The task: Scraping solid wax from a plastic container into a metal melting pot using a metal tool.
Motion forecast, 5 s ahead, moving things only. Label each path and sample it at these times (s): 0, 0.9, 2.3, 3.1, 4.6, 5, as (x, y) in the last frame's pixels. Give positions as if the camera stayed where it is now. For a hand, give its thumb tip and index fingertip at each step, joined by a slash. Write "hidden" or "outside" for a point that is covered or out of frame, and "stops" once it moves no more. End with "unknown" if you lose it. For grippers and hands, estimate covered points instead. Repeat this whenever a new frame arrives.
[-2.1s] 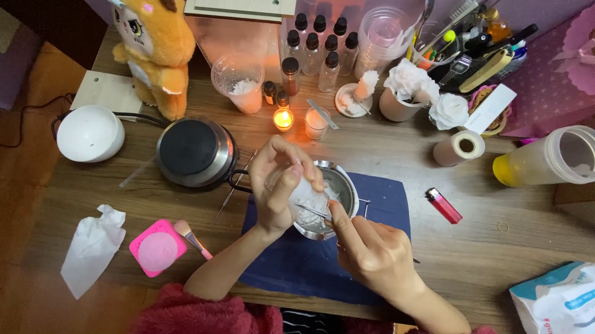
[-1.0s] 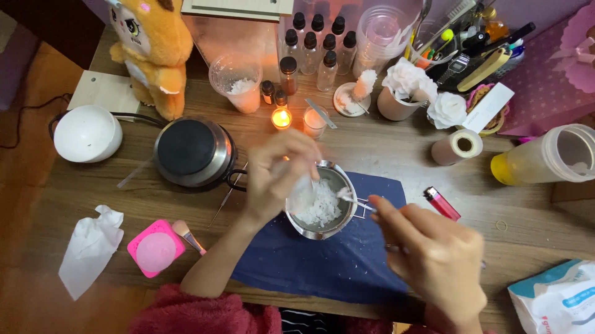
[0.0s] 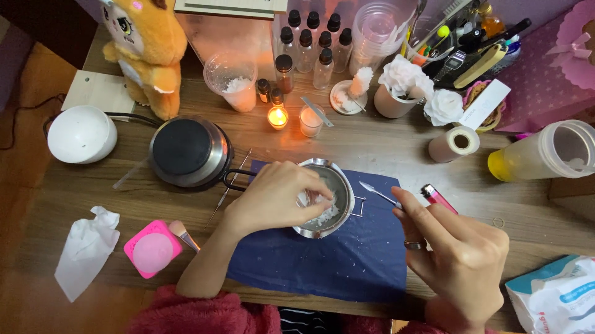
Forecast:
clear container of white wax: (310, 199) (288, 197) (290, 199) (287, 208) (301, 204) (288, 192)
thin metal scraping tool: (400, 205) (327, 229) (336, 233) (332, 237) (339, 230) (342, 222)
left hand: (327, 203)/(330, 201) (262, 161)/(275, 173) (267, 162)/(277, 174) (262, 171)/(273, 186) (265, 184)/(290, 191) (263, 154)/(277, 165)
right hand: (408, 204)/(398, 192) (331, 227)/(318, 214) (342, 234)/(323, 217) (330, 237)/(322, 219) (332, 229)/(325, 215) (341, 224)/(334, 205)

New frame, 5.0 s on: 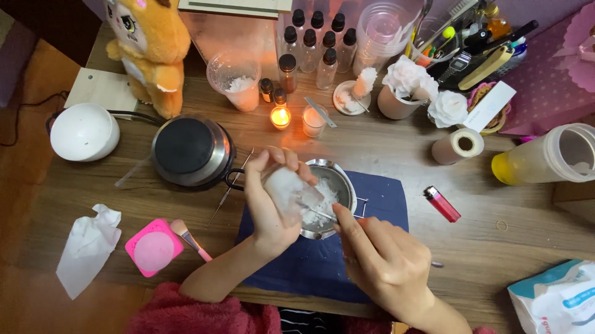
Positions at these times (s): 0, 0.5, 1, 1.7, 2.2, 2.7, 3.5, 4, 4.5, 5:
clear container of white wax: (291, 192) (302, 210) (305, 211) (296, 200) (288, 193) (315, 196) (325, 186) (334, 199) (325, 191) (321, 186)
thin metal scraping tool: (346, 224) (350, 234) (346, 235) (324, 227) (339, 216) (359, 221) (386, 210) (379, 217) (380, 210) (377, 206)
left hand: (266, 154)/(281, 164) (276, 163)/(288, 187) (284, 165)/(293, 192) (259, 168)/(278, 191) (261, 148)/(276, 176) (300, 180)/(315, 156) (315, 148)/(335, 170) (335, 166)/(340, 187) (328, 158)/(335, 179) (320, 152)/(326, 171)
right hand: (344, 226)/(338, 206) (343, 228)/(339, 215) (340, 236)/(339, 221) (318, 224)/(309, 216) (345, 212)/(328, 204) (359, 215)/(352, 200) (381, 206)/(378, 191) (373, 213)/(377, 215) (373, 197)/(373, 202) (364, 193)/(367, 194)

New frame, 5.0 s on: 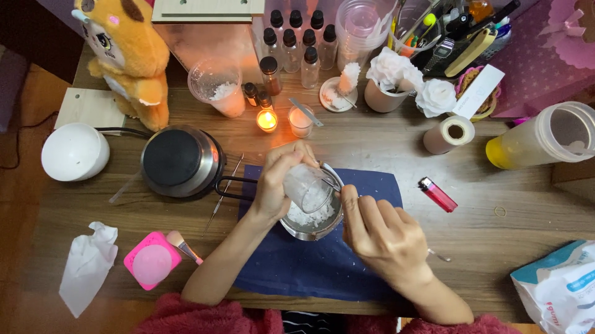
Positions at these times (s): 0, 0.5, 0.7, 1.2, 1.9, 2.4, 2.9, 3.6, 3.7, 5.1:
clear container of white wax: (307, 187) (302, 200) (299, 207) (293, 213) (286, 195) (294, 221) (304, 211) (270, 160) (277, 163) (298, 172)
thin metal scraping tool: (363, 203) (353, 207) (349, 212) (345, 219) (356, 218) (384, 209) (379, 203) (349, 193) (349, 190) (364, 185)
left hand: (302, 153)/(311, 172) (288, 166)/(305, 180) (286, 174)/(300, 188) (284, 183)/(297, 195) (271, 160)/(286, 175) (301, 188)/(315, 182) (319, 185)/(328, 186) (243, 130)/(270, 132) (258, 143)/(280, 139) (318, 195)/(297, 151)
right hand: (348, 192)/(352, 192) (343, 200)/(344, 199) (344, 208)/(341, 203) (341, 217)/(339, 209) (360, 210)/(349, 215) (381, 203)/(381, 206) (377, 201)/(375, 202) (347, 203)/(351, 198) (344, 200)/(345, 197) (332, 208)/(352, 195)

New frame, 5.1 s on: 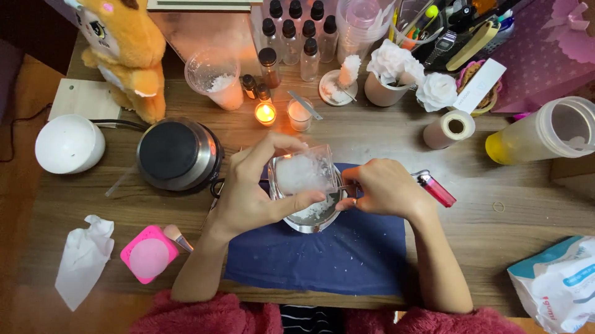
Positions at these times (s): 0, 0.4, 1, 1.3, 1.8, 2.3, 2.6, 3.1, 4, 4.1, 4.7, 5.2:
clear container of white wax: (303, 173) (310, 186) (290, 204) (290, 201) (290, 213) (293, 222) (290, 228) (293, 235) (298, 198) (280, 195) (259, 196) (257, 197)
thin metal scraping tool: (367, 185) (373, 176) (372, 225) (363, 222) (359, 232) (359, 239) (357, 243) (349, 250) (351, 217) (335, 217) (334, 230) (323, 227)
left hand: (323, 196)/(302, 151) (317, 216)/(307, 163) (270, 170)/(301, 182) (269, 179)/(294, 176) (262, 190)/(288, 185) (258, 203)/(287, 196) (254, 207)/(285, 201) (252, 215)/(283, 212) (268, 158)/(291, 159) (251, 149)/(260, 163) (215, 159)/(228, 174) (216, 160)/(229, 175)
right hand: (335, 207)/(355, 194) (348, 182)/(335, 168) (399, 236)/(381, 216) (404, 247)/(368, 212) (389, 248)/(362, 220) (377, 266)/(367, 230) (380, 271)/(362, 235) (346, 251)/(354, 239) (360, 226)/(355, 208) (339, 221)/(334, 208) (335, 231)/(328, 225) (319, 228)/(314, 222)

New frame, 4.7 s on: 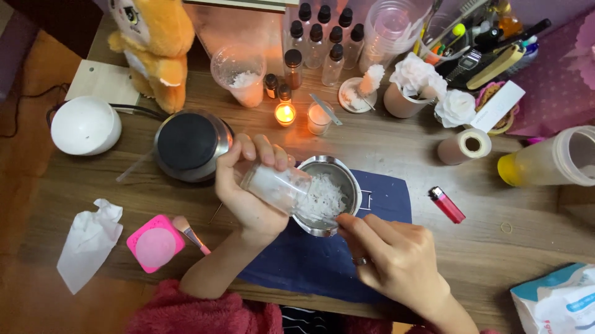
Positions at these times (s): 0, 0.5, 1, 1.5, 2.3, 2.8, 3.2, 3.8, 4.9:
clear container of white wax: (278, 186) (277, 188) (286, 190) (291, 194) (295, 206) (301, 207) (248, 183) (259, 196) (260, 182)
thin metal scraping tool: (349, 227) (337, 223) (341, 218) (339, 225) (328, 232) (329, 232) (302, 232) (299, 244) (311, 228)
left hand: (239, 146)/(249, 162) (240, 147)/(251, 163) (250, 150)/(263, 164) (253, 157)/(265, 171) (246, 179)/(272, 198) (253, 184)/(280, 201) (189, 148)/(223, 129) (215, 147)/(266, 176) (219, 136)/(264, 160)
right hand: (349, 228)/(342, 222) (333, 224)/(329, 217) (343, 222)/(335, 212) (340, 228)/(324, 216) (321, 230)/(311, 224) (325, 226)/(316, 222) (311, 241)/(295, 255) (298, 246)/(302, 265) (313, 231)/(315, 253)

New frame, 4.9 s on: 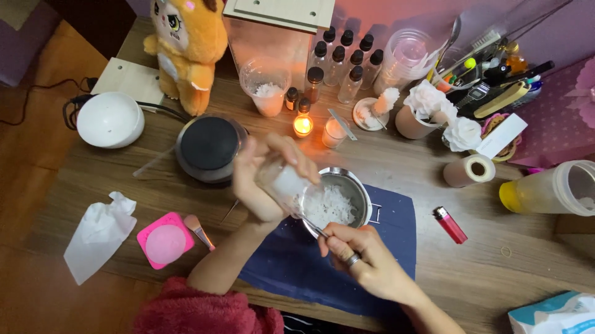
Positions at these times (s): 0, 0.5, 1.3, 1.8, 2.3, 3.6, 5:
clear container of white wax: (286, 186) (269, 161) (314, 190) (315, 202) (316, 209) (317, 216) (303, 223)
thin metal scraping tool: (325, 236) (348, 218) (362, 235) (353, 244) (364, 256) (364, 233) (351, 250)
left hand: (252, 140)/(292, 166) (231, 124)/(263, 122) (291, 152)/(317, 169) (294, 163)/(315, 181) (301, 170)/(323, 186) (300, 178)/(321, 200) (264, 178)/(290, 205)
right hand: (327, 239)/(327, 260) (367, 242)/(353, 225) (378, 250)/(370, 228) (385, 268)/(373, 248) (384, 268)/(374, 251) (373, 234)/(358, 218) (368, 253)/(350, 244)

